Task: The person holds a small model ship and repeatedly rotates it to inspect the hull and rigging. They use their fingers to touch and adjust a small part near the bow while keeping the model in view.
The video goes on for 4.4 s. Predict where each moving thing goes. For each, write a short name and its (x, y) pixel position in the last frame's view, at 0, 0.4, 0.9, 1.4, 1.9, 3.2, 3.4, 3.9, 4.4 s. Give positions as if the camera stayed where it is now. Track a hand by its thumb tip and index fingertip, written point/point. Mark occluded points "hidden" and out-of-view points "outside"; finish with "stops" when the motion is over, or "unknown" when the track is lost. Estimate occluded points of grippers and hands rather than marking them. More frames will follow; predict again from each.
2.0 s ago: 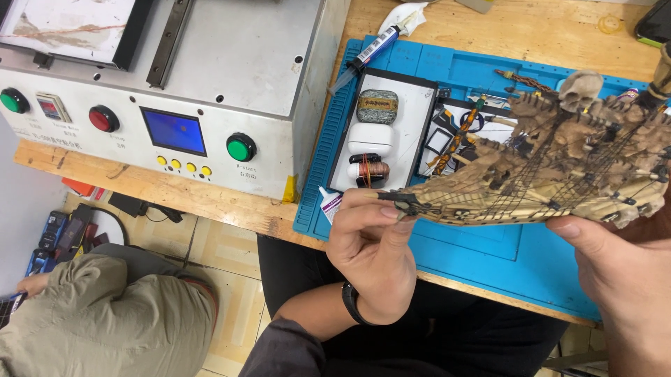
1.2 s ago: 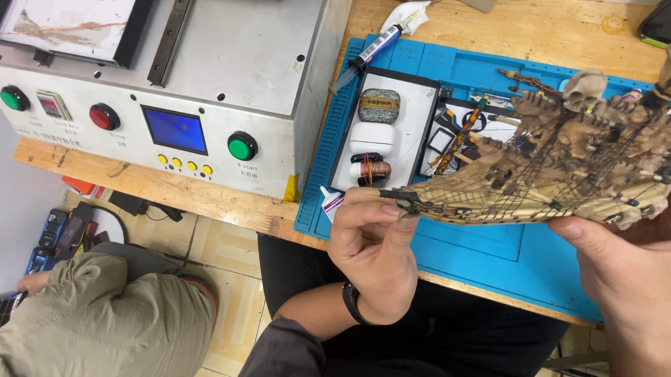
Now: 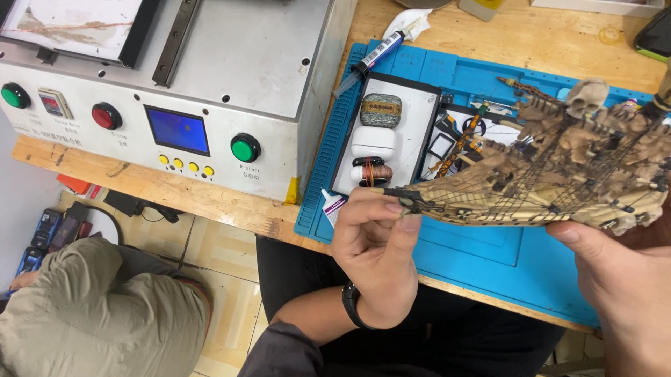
model pirate ship: (561, 176) (562, 168) (564, 175) (565, 177) (564, 177) (573, 132) (623, 98) outside outside
left hand: (414, 213)/(396, 215) (390, 214)/(388, 202) (413, 206)/(390, 198) (410, 208)/(390, 201) (413, 207)/(384, 203) (418, 197)/(405, 161) (446, 205)/(423, 166) outside outside
right hand: (566, 221)/(617, 259) (570, 216)/(643, 231) (569, 219)/(615, 258) (573, 233)/(587, 264) (568, 225)/(590, 258) (573, 178)/outside (609, 140)/outside outside outside

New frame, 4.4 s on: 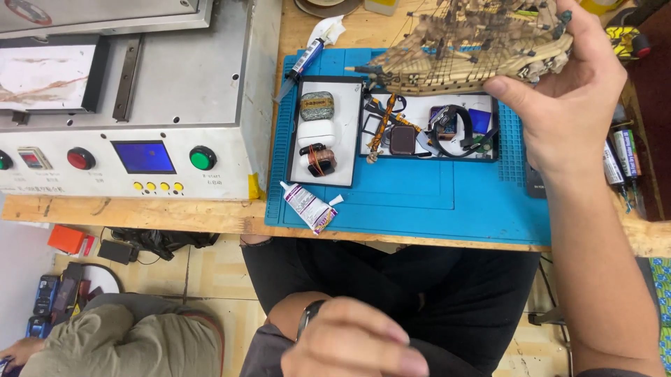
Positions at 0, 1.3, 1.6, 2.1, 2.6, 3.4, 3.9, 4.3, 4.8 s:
model pirate ship: (477, 47) (439, 107) (447, 115) (445, 122) (429, 116) (476, 116) (456, 96) (462, 93) (471, 95)
left hand: outside (346, 168)/(342, 160) (350, 175)/(339, 172) (353, 178)/(341, 174) (371, 199)/(332, 179) (445, 219)/(401, 202) (388, 178)/(369, 173) (373, 171)/(366, 168) (360, 162)/(365, 164)
right hand: (488, 76)/(557, 0) (462, 137)/(496, 48) (463, 141)/(500, 39) (462, 149)/(498, 41) (439, 139)/(462, 48) (483, 88)/(450, 49) (451, 104)/(462, 45) (466, 133)/(492, 63) (467, 132)/(514, 100)

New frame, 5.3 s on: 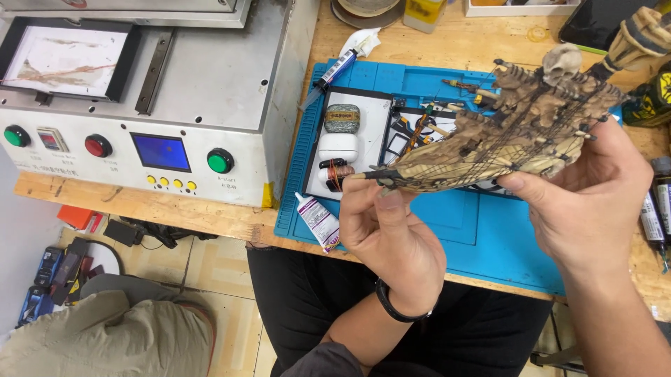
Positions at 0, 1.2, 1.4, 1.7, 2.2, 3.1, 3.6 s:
model pirate ship: (514, 134) (504, 116) (505, 111) (504, 110) (506, 110) (481, 98) (483, 96)
left hand: (385, 195)/(385, 194) (404, 175)/(394, 159) (405, 169)/(397, 152) (408, 169)/(398, 153) (410, 168)/(397, 152) (408, 152)/(399, 128) (427, 160)/(399, 113)
right hand: (505, 172)/(590, 161) (505, 158)/(584, 145) (503, 150)/(563, 104) (502, 150)/(562, 93) (502, 148)/(561, 107) (494, 140)/(525, 103) (518, 136)/(536, 69)

